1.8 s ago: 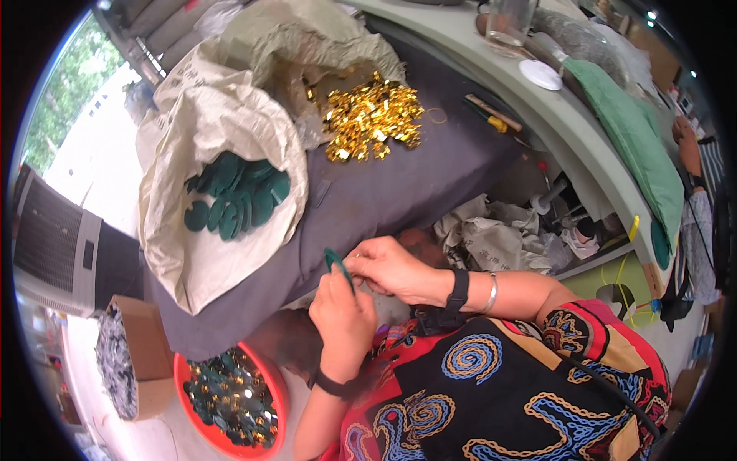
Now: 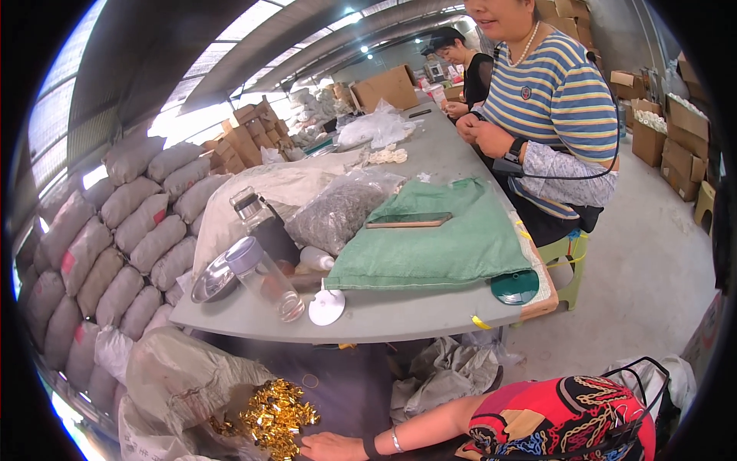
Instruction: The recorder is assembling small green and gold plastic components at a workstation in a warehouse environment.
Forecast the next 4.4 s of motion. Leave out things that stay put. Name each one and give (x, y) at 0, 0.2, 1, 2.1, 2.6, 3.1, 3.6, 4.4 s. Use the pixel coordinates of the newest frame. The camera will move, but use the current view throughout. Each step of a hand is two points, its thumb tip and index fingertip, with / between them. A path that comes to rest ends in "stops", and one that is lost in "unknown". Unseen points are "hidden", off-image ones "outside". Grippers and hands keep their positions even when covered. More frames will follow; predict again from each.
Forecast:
right hand: (312, 459)/(315, 456) outside/(313, 460) outside outside outside outside (308, 454)/(289, 444) outside

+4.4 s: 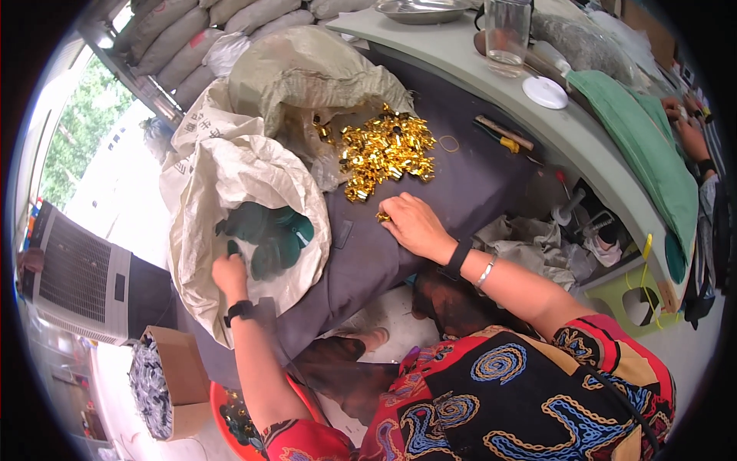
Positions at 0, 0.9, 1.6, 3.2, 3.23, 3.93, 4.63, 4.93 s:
green plastic disc: (233, 248) (347, 304) (368, 308) hidden hidden hidden hidden hidden
gold plastic clip: (382, 216) (388, 242) (382, 301) hidden hidden hidden hidden hidden
left hand: (233, 255)/(232, 260) (348, 311)/(344, 298) (379, 315)/(377, 305) (396, 174)/(392, 170) (396, 176)/(393, 172) (392, 239)/(391, 231) (299, 344)/(299, 347) (274, 298)/(269, 291)
right hand: (387, 224)/(385, 211) (392, 255)/(382, 245) (386, 309)/(379, 296) (418, 208)/(426, 208) (417, 207)/(426, 207) (414, 201)/(420, 201) (427, 198)/(430, 196) (429, 196)/(433, 193)

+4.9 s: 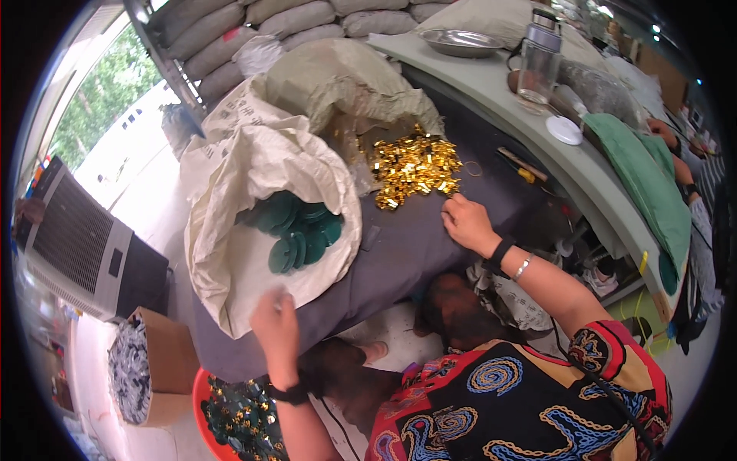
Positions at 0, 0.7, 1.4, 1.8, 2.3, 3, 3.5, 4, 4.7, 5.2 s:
green plastic disc: hidden (303, 273) (297, 316) (369, 346) (376, 348) (213, 426) hidden hidden hidden hidden
gold plastic clip: hidden (382, 198) (408, 258) (380, 327) (382, 335) hidden hidden hidden hidden hidden
green plastic disc: hidden hidden (307, 276) (307, 276) (307, 276) (307, 276) (307, 276) (289, 281) (369, 312) (372, 318)
gold plastic clip: hidden hidden hidden hidden hidden hidden hidden (403, 227) (388, 305) (391, 313)
left hand: (287, 298)/(283, 290) (303, 293)/(296, 262) (294, 306)/(291, 305) (366, 327)/(361, 330) (373, 329)/(366, 329) (206, 428)/(201, 421) (284, 311)/(271, 293) (294, 293)/(294, 289) (378, 319)/(378, 312) (383, 325)/(381, 316)
right hand: (445, 216)/(449, 213) (393, 205)/(390, 200) (411, 267)/(404, 258) (385, 332)/(371, 325) (380, 340)/(377, 340) (406, 226)/(404, 211) (385, 208)/(385, 199) (414, 228)/(400, 222) (394, 314)/(383, 300) (397, 320)/(385, 308)

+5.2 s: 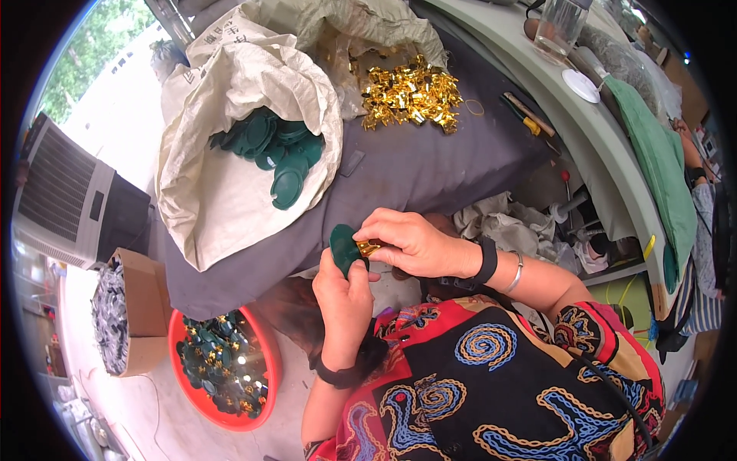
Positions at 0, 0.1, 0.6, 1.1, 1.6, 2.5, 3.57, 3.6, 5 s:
green plastic disc: (346, 250) (345, 251) (292, 261) hidden hidden hidden hidden hidden hidden
gold plastic clip: (367, 247) (365, 249) (307, 263) hidden hidden hidden hidden hidden hidden
green plastic disc: (286, 190) (286, 190) (286, 190) (286, 190) (289, 182) (360, 240) hidden hidden hidden
gold plastic clip: hidden hidden hidden hidden (446, 131) (379, 238) hidden hidden hidden
left hand: (358, 260)/(356, 249) (359, 265)/(354, 251) (298, 280)/(295, 269) (181, 329)/(178, 321) (296, 192)/(282, 187) (369, 254)/(366, 251) (199, 301)/(194, 294) (209, 283)/(204, 276) (295, 180)/(269, 176)
right hand: (373, 256)/(360, 240) (371, 257)/(358, 241) (350, 251)/(346, 244) (448, 139)/(450, 125) (446, 138)/(450, 127) (381, 244)/(377, 229) (427, 152)/(426, 150) (430, 151)/(429, 150) (456, 127)/(450, 126)

